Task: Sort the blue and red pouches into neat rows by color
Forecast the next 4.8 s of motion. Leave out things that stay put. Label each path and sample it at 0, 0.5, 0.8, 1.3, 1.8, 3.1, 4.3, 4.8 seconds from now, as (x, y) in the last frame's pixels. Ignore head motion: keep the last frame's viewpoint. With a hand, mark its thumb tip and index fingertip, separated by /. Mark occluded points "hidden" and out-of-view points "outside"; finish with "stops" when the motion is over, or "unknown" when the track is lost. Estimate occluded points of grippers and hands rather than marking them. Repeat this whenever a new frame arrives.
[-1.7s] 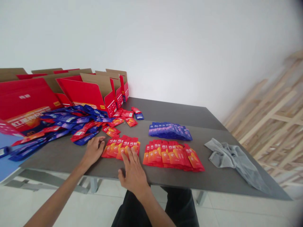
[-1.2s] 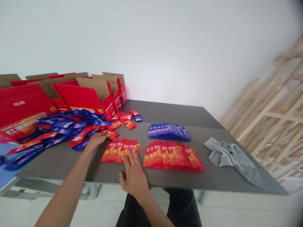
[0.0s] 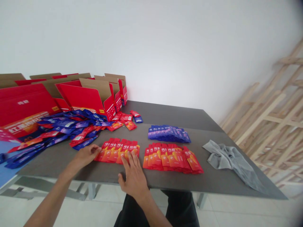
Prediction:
red pouch: (101, 152) (109, 147) (111, 146) (113, 147) (113, 147) (104, 154) stops
red pouch: (82, 135) (82, 135) (82, 135) (82, 135) (82, 135) (98, 150) (102, 153) (102, 153)
left hand: (102, 148)/(99, 150) (111, 154)/(115, 146) (112, 155)/(116, 147) (113, 158)/(117, 148) (113, 158)/(117, 148) (91, 154)/(91, 151) (89, 133)/(89, 130) (95, 130)/(90, 127)

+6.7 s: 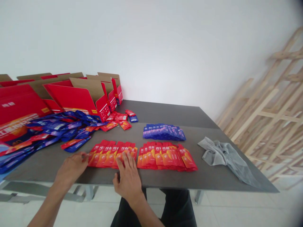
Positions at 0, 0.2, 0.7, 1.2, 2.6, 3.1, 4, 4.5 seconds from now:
red pouch: (93, 153) (93, 155) (90, 155) (87, 158) (87, 158) (87, 158) hidden hidden
red pouch: (109, 126) (109, 126) (109, 126) (109, 127) (111, 150) (112, 151) hidden hidden
red pouch: (125, 125) (125, 125) (125, 125) (125, 125) (125, 125) (125, 125) (118, 125) (114, 125)

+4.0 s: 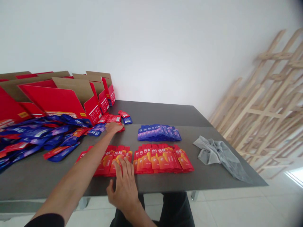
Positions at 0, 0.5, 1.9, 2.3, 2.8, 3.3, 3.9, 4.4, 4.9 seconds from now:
red pouch: (111, 129) (106, 129) (95, 161) (95, 161) (95, 161) (95, 161) hidden hidden hidden
red pouch: (55, 152) (55, 152) (51, 155) (60, 150) (61, 153) (66, 163) (86, 160) stops
blue pouch: (63, 153) (63, 153) hidden (72, 147) (72, 149) (69, 150) (66, 155) (66, 155) hidden
right hand: (113, 186)/(114, 162) (113, 186)/(113, 163) (114, 185)/(113, 163) (114, 185)/(113, 164) (113, 185)/(112, 168) stops

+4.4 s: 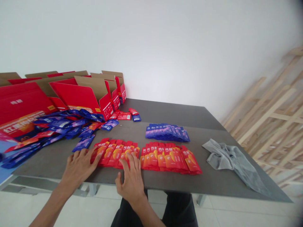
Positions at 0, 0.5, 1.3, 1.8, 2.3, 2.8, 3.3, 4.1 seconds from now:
red pouch: (115, 115) (115, 115) (113, 115) (111, 114) (120, 150) stops

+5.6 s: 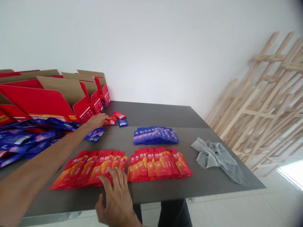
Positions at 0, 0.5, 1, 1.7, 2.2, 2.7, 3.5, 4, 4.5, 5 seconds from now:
red pouch: hidden (102, 138) (91, 200) (79, 177) (91, 169) stops
right hand: (98, 200)/(100, 177) (108, 191)/(104, 187) (106, 185)/(105, 204) (105, 178)/(102, 191) (103, 184)/(103, 174) (94, 195)/(96, 172) (89, 202)/(90, 178) (92, 199)/(94, 173) stops

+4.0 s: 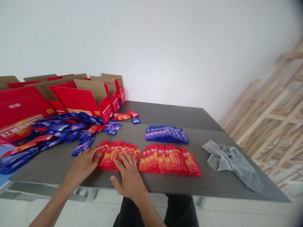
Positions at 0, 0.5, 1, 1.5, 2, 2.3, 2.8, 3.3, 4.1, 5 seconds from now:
red pouch: hidden hidden (86, 137) (87, 133) (82, 130) (79, 129) (130, 171) (112, 171) (102, 156) (101, 156)
right hand: (111, 180)/(113, 160) (111, 180)/(113, 160) (111, 181)/(114, 160) (111, 180)/(115, 159) (111, 180)/(115, 159) (113, 176)/(115, 158) (132, 156)/(126, 164) (114, 157)/(112, 170) (108, 172)/(106, 160) (110, 172)/(107, 160)

